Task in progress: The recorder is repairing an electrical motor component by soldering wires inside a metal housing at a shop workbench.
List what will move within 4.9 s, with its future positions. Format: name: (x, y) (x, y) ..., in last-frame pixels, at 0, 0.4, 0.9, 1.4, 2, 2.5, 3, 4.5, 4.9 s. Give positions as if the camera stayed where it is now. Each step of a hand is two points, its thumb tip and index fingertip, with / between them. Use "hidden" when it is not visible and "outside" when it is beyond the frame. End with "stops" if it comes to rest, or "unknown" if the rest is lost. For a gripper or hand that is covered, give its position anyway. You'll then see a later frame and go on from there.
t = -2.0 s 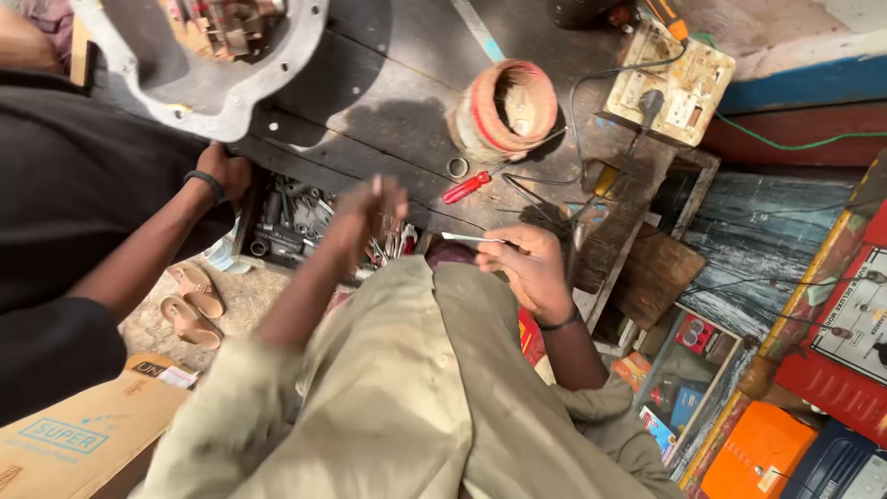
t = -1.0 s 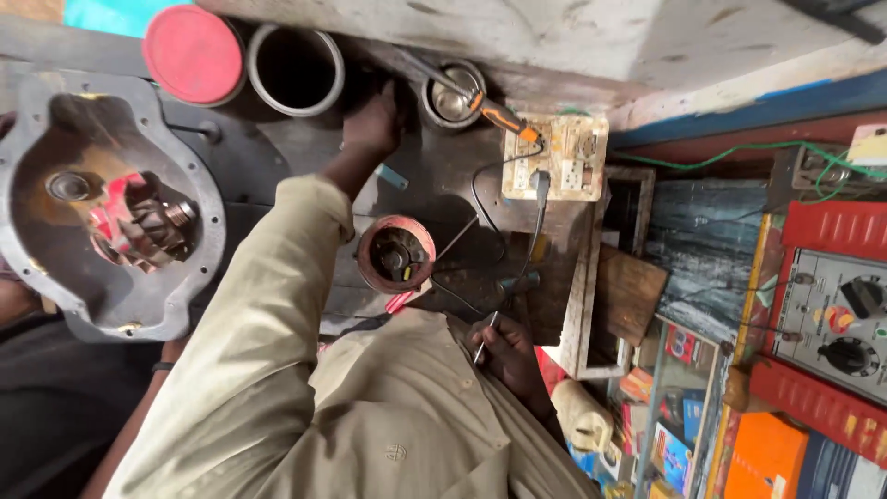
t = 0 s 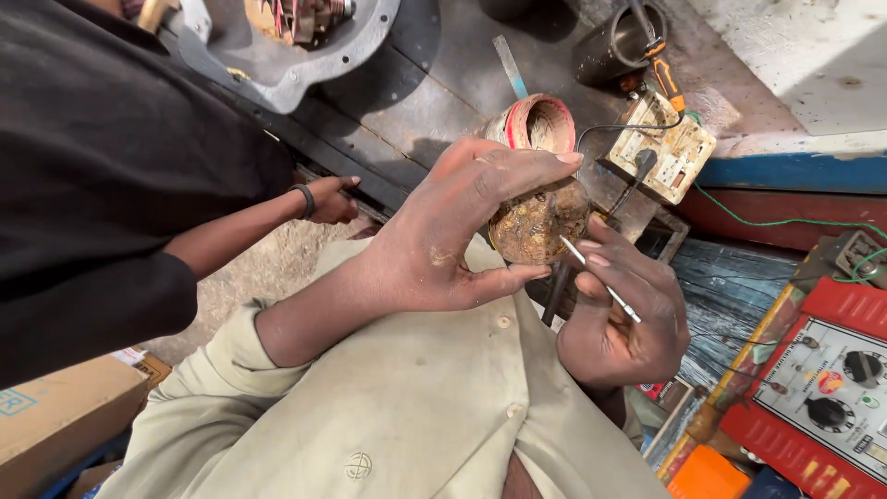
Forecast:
thin metal rod: (600, 279) (577, 280) (572, 256) (596, 237) (586, 242) (580, 238) (612, 228) (531, 171) (524, 163)
round yellow tin of soldering flux: (539, 222) (538, 217) (550, 208) (546, 203) (550, 203) (546, 202) (533, 188) (460, 179) (453, 181)
metal motor housing with red windings: (534, 128) (534, 128) (534, 128) (534, 128) (534, 128) (534, 128) (534, 128) (508, 168) (505, 166)
left hand: (541, 282)/(552, 171) (540, 271)/(559, 172) (552, 261)/(572, 163) (550, 247)/(574, 152) (551, 247)/(582, 161) (549, 250)/(574, 170) (545, 238)/(559, 142) (472, 209)/(461, 151) (466, 210)/(453, 154)
right hand: (583, 260)/(600, 254) (549, 262)/(571, 257) (548, 246)/(568, 236) (590, 232)/(592, 223) (564, 229)/(579, 223) (555, 227)/(573, 220) (624, 233)/(614, 223) (531, 171)/(533, 162) (525, 170)/(526, 164)

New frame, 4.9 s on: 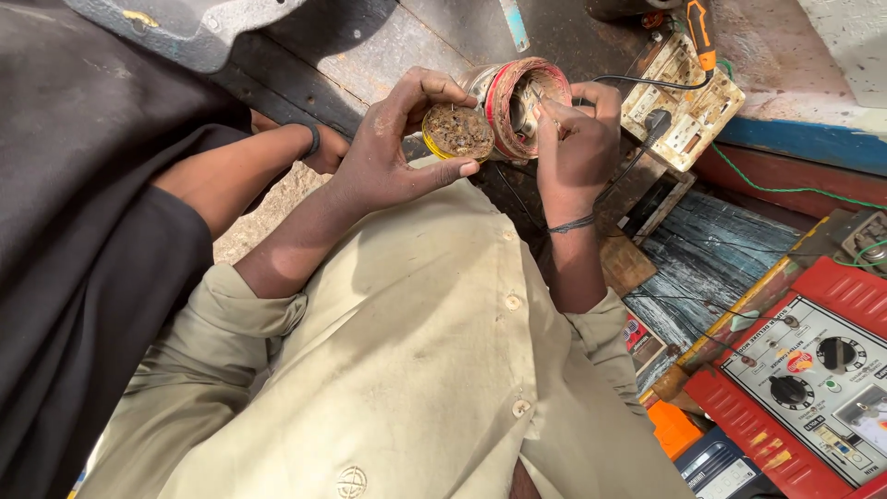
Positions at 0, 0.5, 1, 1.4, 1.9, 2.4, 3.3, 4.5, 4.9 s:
thin metal rod: (541, 103) (544, 110) (543, 108) (544, 109) (546, 107) (572, 177) (543, 175) (547, 159) (545, 161)
round yellow tin of soldering flux: (457, 132) (481, 152) (482, 152) (484, 150) (485, 152) (508, 152) (526, 167) stops
metal motor housing with red windings: (518, 107) (517, 101) (520, 100) (521, 99) (519, 101) (550, 94) stops
left hand: (472, 171)/(460, 97) (497, 192)/(496, 121) (497, 192)/(498, 124) (498, 192)/(497, 126) (497, 197)/(498, 124) (513, 208)/(519, 110) (522, 218)/(552, 113) (521, 215)/(555, 106) (518, 210)/(556, 110)
right hand: (541, 111)/(543, 103) (542, 110)/(541, 100) (541, 107)/(542, 99) (539, 107)/(540, 97) (544, 107)/(545, 93) (573, 185)/(590, 168) (545, 187)/(560, 178) (557, 165)/(558, 155) (555, 161)/(548, 156)

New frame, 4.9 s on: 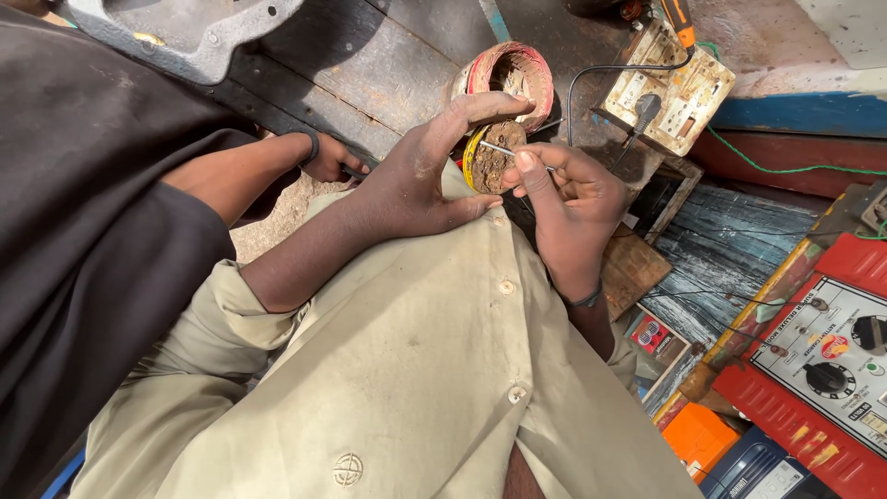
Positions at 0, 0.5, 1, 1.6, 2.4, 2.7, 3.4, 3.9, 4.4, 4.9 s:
thin metal rod: (517, 157) (521, 156) (550, 119) (507, 110) (512, 101) hidden hidden hidden hidden hidden
round yellow tin of soldering flux: (495, 157) (493, 155) (443, 137) (391, 153) (407, 156) (414, 151) (414, 156) stops
metal motor housing with red windings: (504, 83) (504, 83) (504, 83) (486, 103) (489, 101) (494, 104) (487, 111) (483, 113) (476, 111) (475, 113)
left hand: (496, 204)/(514, 104) (496, 204)/(510, 101) (461, 180)/(445, 86) (415, 190)/(390, 109) (427, 195)/(413, 117) (433, 187)/(418, 118) (432, 194)/(421, 132) (432, 194)/(419, 135) (431, 190)/(422, 126) (427, 188)/(421, 128)
right hand: (526, 155)/(520, 152) (532, 158)/(526, 155) (563, 127)/(564, 117) (513, 99)/(518, 89) (507, 98)/(513, 88) (509, 97)/(509, 89) (506, 97)/(507, 99) (507, 97)/(507, 95) (509, 94)/(508, 85) (508, 93)/(503, 85)

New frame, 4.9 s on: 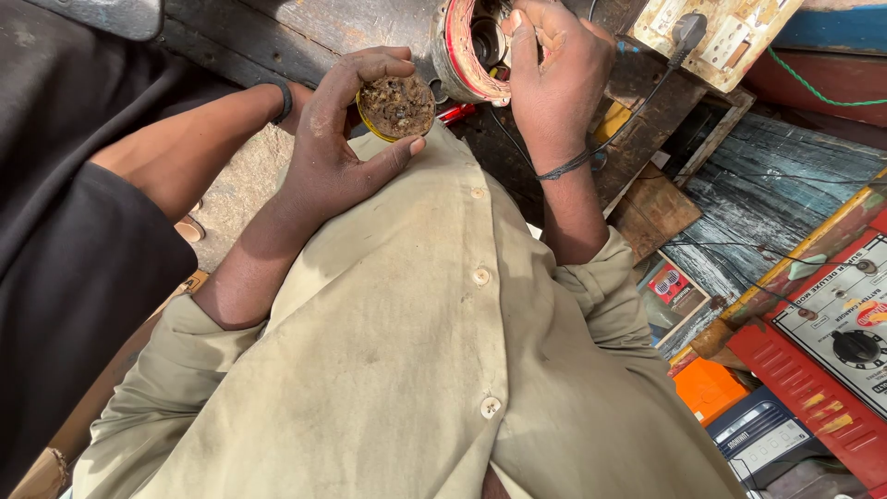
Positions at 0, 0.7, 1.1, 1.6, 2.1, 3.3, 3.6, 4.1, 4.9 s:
thin metal rod: hidden (522, 24) (553, 32) (561, 34) outside (545, 34) (543, 24) hidden hidden
round yellow tin of soldering flux: (395, 107) (397, 102) (406, 106) (438, 95) (446, 157) (431, 146) stops
metal motor housing with red windings: (475, 47) (485, 45) (493, 38) (502, 41) (477, 54) (466, 52) (459, 51) stops
left hand: (421, 145)/(408, 70) (424, 142)/(409, 67) (430, 146)/(423, 63) (460, 138)/(452, 23) (469, 202)/(458, 55) (453, 185)/(446, 76) (448, 186)/(444, 76) (446, 180)/(438, 66) (448, 181)/(436, 76)
right hand: (517, 17)/(511, 7) (525, 33)/(523, 20) (563, 54)/(564, 45) (576, 46)/(567, 47) outside (520, 26)/(524, 20) (516, 9)/(520, 8) (510, 21)/(510, 13) (512, 23)/(508, 11)

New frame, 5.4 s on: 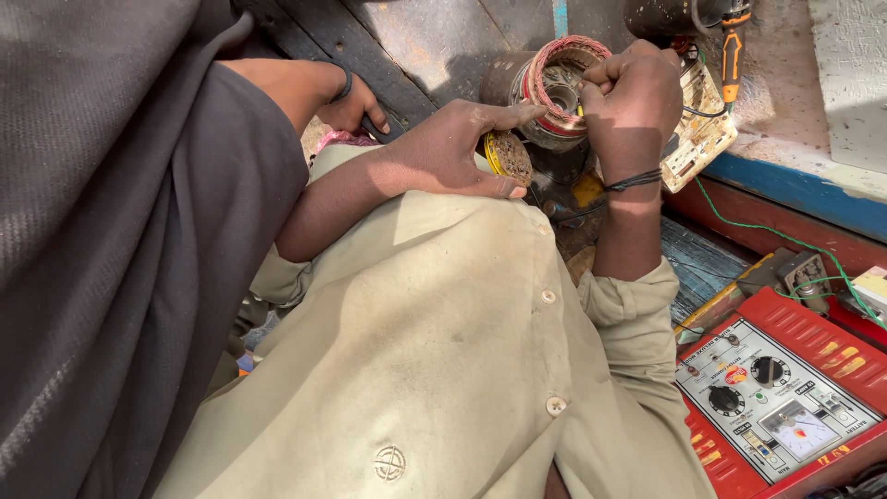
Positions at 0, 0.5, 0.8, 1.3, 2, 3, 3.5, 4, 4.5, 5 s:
thin metal rod: hidden hidden hidden (603, 75) (522, 90) outside stops
round yellow tin of soldering flux: (507, 158) (506, 161) (505, 162) (503, 151) (536, 80) outside (497, 23) stops
metal motor housing with red windings: (560, 91) (560, 91) (559, 90) (573, 88) (610, 82) (610, 82) (622, 84) (639, 101) (655, 106) (672, 113)
orange and black soldering iron: (730, 44) (730, 44) (730, 44) (730, 44) (730, 44) (777, 127) (780, 208) (783, 299) (786, 401) (759, 281)
left hand: (519, 194)/(545, 99) (518, 195)/(540, 106) (515, 194)/(537, 117) (510, 186)/(546, 101) (528, 119)/(542, 34) (503, 31)/outside (585, 134)/(596, 17) (576, 152)/(616, 29) (579, 156)/(609, 20) (497, 84)/(492, 7)
right hand: (596, 90)/(590, 78) (598, 87)/(592, 77) (599, 84)/(592, 76) (612, 88)/(617, 87) (570, 140)/(590, 125) (791, 196)/(776, 171) outside outside (818, 486)/(824, 430) (739, 333)/(721, 322)

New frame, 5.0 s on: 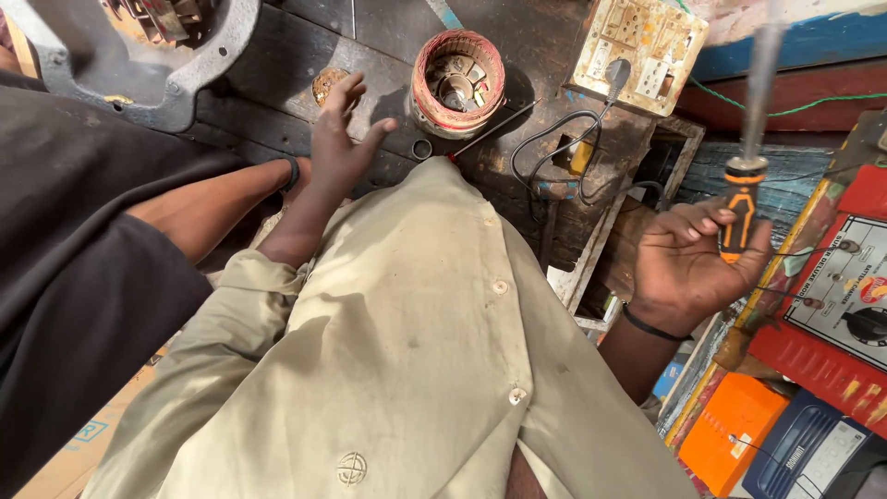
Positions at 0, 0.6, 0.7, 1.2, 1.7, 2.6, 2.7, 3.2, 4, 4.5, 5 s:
round yellow tin of soldering flux: (330, 87) (342, 92) (346, 87) (375, 84) (390, 83) (394, 82) (391, 78) (414, 70) (401, 75) stops
orange and black soldering iron: (747, 159) (619, 157) (584, 171) (515, 160) (520, 160) (532, 160) (557, 150) (555, 149) (523, 156) (525, 156) (532, 159)
left hand: (397, 125)/(359, 72) (360, 112)/(323, 70) (366, 110)/(327, 61) (413, 124)/(376, 40) (425, 125)/(394, 30) (434, 128)/(391, 32) (420, 119)/(380, 36) stops
right hand: (769, 224)/(733, 222) (687, 208)/(642, 215) (666, 210)/(628, 209) (615, 188)/(588, 173) (615, 191)/(593, 176) (624, 197)/(604, 181) (647, 202)/(619, 187) (628, 191)/(611, 176) (601, 186)/(589, 175) (584, 182)/(587, 173) (599, 185)/(596, 179)

